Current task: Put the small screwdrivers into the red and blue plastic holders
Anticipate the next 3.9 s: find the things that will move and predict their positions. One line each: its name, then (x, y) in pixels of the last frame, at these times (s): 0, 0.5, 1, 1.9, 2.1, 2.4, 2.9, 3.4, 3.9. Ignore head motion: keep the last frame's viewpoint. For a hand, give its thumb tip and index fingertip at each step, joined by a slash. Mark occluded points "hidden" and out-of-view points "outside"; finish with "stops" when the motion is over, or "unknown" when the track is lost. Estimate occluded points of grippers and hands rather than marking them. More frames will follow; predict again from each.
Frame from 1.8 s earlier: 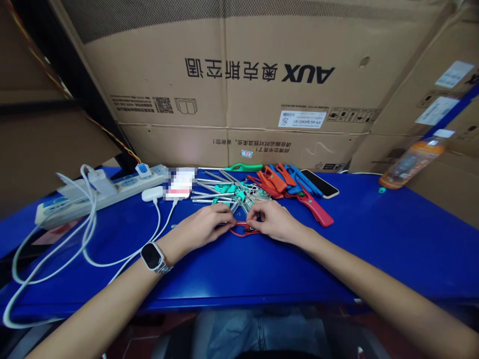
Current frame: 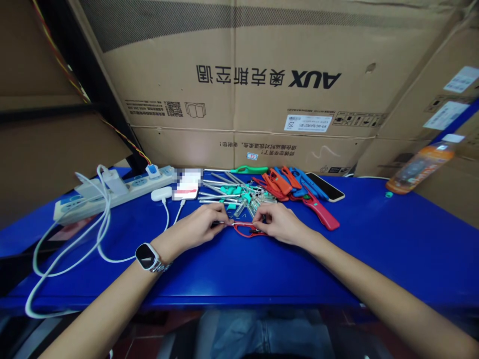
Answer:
red lighter body with metal nozzle: (249, 228) (251, 228) (261, 229) (261, 229) (261, 229) (261, 229) (261, 229) (261, 229) (255, 228)
green plastic trigger: hidden hidden hidden hidden hidden (249, 196) (249, 205) (256, 216) (247, 228)
left hand: (228, 224)/(233, 229) (234, 225)/(236, 228) (242, 208)/(242, 211) (247, 198)/(249, 198) (250, 200)/(248, 199) (246, 195)/(244, 200) (247, 200)/(237, 210) (247, 212)/(257, 214) (242, 223)/(245, 229)
right hand: (256, 224)/(256, 227) (257, 218)/(257, 222) (260, 205)/(263, 206) (261, 204)/(261, 196) (260, 204)/(261, 196) (265, 201)/(262, 193) (252, 214)/(250, 213) (253, 222)/(261, 228) (263, 233)/(259, 237)

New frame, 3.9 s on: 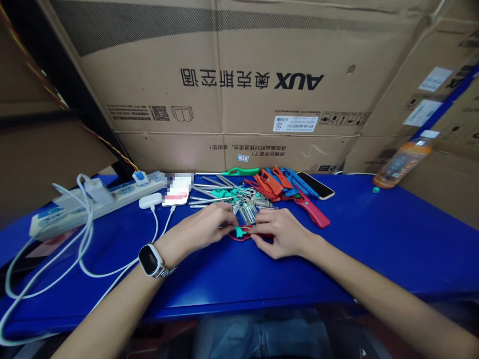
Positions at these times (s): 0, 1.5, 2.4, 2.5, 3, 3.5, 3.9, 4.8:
green plastic trigger: (239, 232) (244, 230) (249, 228) (249, 228) (242, 230) stops
red lighter cover shell: hidden hidden hidden hidden hidden hidden (274, 183) (249, 212)
left hand: (234, 228)/(237, 233) (235, 238)/(236, 241) (237, 237)/(234, 242) (237, 237)/(233, 242) (234, 234)/(232, 240) (244, 210)/(241, 214) (248, 201)/(244, 206) (240, 215)/(241, 212)
right hand: (255, 236)/(252, 240) (243, 233)/(242, 228) (247, 228)/(245, 229) (247, 228)/(246, 229) (244, 233)/(240, 229) (266, 197)/(266, 198) (267, 193)/(268, 196) (256, 222)/(253, 210)

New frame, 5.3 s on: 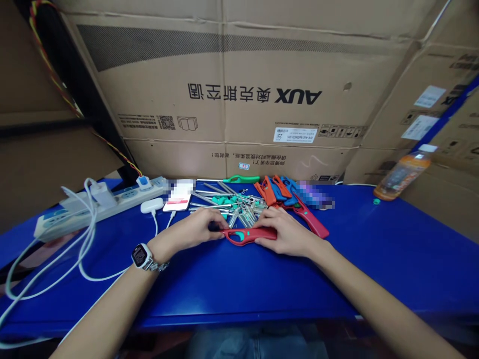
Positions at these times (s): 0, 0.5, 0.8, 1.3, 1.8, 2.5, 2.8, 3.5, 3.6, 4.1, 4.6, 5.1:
red lighter body with metal nozzle: (249, 236) (250, 238) (250, 238) (246, 235) (247, 241) (244, 246) stops
green plastic trigger: (240, 236) (243, 237) (244, 238) hidden hidden (235, 245) stops
red lighter cover shell: (251, 234) (253, 236) (253, 235) (247, 233) (249, 239) (246, 245) stops
small purple-handled screwdriver: hidden hidden hidden hidden hidden (274, 219) (267, 218) (250, 206) (254, 203) (259, 201) (261, 202) (264, 202)
left hand: (226, 235)/(229, 233) (227, 237)/(230, 234) (228, 238)/(228, 237) (224, 234)/(226, 232) (242, 248)/(239, 240) (253, 225)/(248, 229) (247, 216)/(243, 222) (231, 213)/(229, 218) (232, 215)/(231, 217) (240, 224)/(238, 226) (241, 222)/(239, 226) (250, 219)/(251, 223)
right hand: (257, 241)/(253, 233) (260, 242)/(258, 234) (261, 242)/(261, 234) (257, 246)/(259, 239) (248, 252)/(249, 241) (267, 224)/(272, 224) (259, 205)/(266, 209) (244, 209)/(250, 206) (248, 206)/(254, 202) (253, 201)/(262, 197) (255, 202)/(262, 199) (257, 201)/(265, 199)

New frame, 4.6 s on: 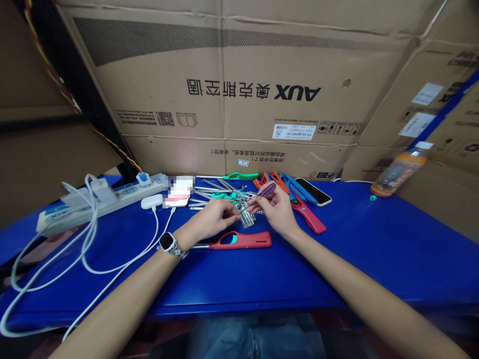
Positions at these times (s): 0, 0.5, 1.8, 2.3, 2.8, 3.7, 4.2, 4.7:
red lighter body with metal nozzle: (242, 240) (242, 240) (238, 233) (237, 232) (236, 232) (232, 232) stops
red lighter cover shell: (244, 239) (244, 239) (241, 231) (240, 230) (239, 230) (235, 231) stops
small purple-handled screwdriver: (260, 196) (263, 197) (270, 200) (265, 200) (258, 204) (258, 203) (254, 197) (256, 201)
left hand: (240, 217)/(238, 221) (249, 213)/(250, 217) (249, 240)/(251, 227) (249, 237)/(251, 225) (249, 237)/(251, 225) (267, 189)/(260, 195) (264, 190)/(263, 184) (263, 191)/(261, 182)
right hand: (254, 197)/(261, 194) (256, 196)/(264, 194) (263, 202)/(268, 201) (257, 201)/(263, 203) (251, 208)/(255, 208) (245, 209)/(250, 208) (244, 203)/(253, 202) (248, 205)/(258, 204)

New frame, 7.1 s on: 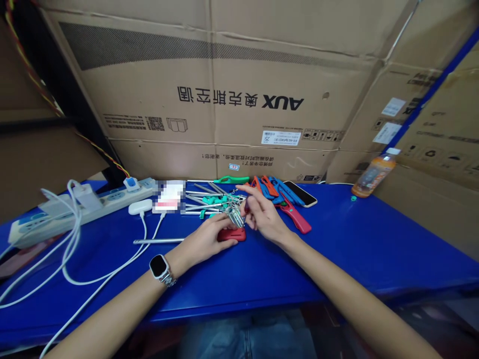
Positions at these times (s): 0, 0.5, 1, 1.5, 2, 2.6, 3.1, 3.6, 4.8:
red lighter body with metal nozzle: (225, 235) (225, 235) (226, 235) (225, 236) (234, 199) (235, 177) (232, 179) (236, 182) (236, 182)
red lighter cover shell: (228, 234) (229, 234) (229, 234) (228, 235) (237, 198) (238, 176) (234, 178) (238, 181) (238, 181)
small purple-handled screwdriver: (245, 208) (244, 209) (243, 207) (259, 226) (255, 234) stops
left hand: (239, 240)/(240, 233) (238, 239)/(240, 232) (237, 241)/(240, 232) (221, 242)/(221, 233) (232, 202)/(233, 195) (223, 188)/(223, 191) (226, 190)/(223, 196) (227, 186)/(227, 185) (257, 194)/(257, 196)
right hand: (246, 198)/(236, 188) (235, 200)/(241, 203) (237, 210)/(237, 209) (252, 219)/(260, 223) (243, 207)/(239, 200) (245, 181)/(245, 177) (239, 182)/(240, 180) (245, 188)/(247, 184) (268, 194)/(272, 190)

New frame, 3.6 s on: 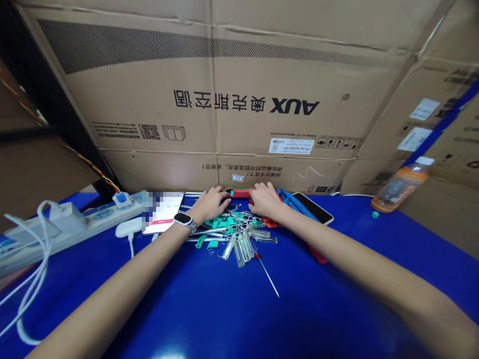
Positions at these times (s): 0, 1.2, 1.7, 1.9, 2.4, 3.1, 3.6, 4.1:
orange lighter shell: hidden (274, 212) (270, 208) (270, 207) (266, 209) (258, 219) (253, 221) (247, 255)
left hand: (230, 200)/(230, 198) (264, 211)/(263, 213) (255, 211)/(256, 216) (255, 212)/(254, 219) (259, 203)/(256, 210) (255, 206)/(251, 206) (249, 210)/(243, 211) (234, 211)/(229, 212)
right hand: (250, 202)/(251, 198) (276, 212)/(281, 206) (262, 217)/(275, 210) (263, 215)/(275, 207) (264, 217)/(270, 224) (267, 223)/(271, 231) (264, 224)/(265, 219) (257, 261)/(256, 253)

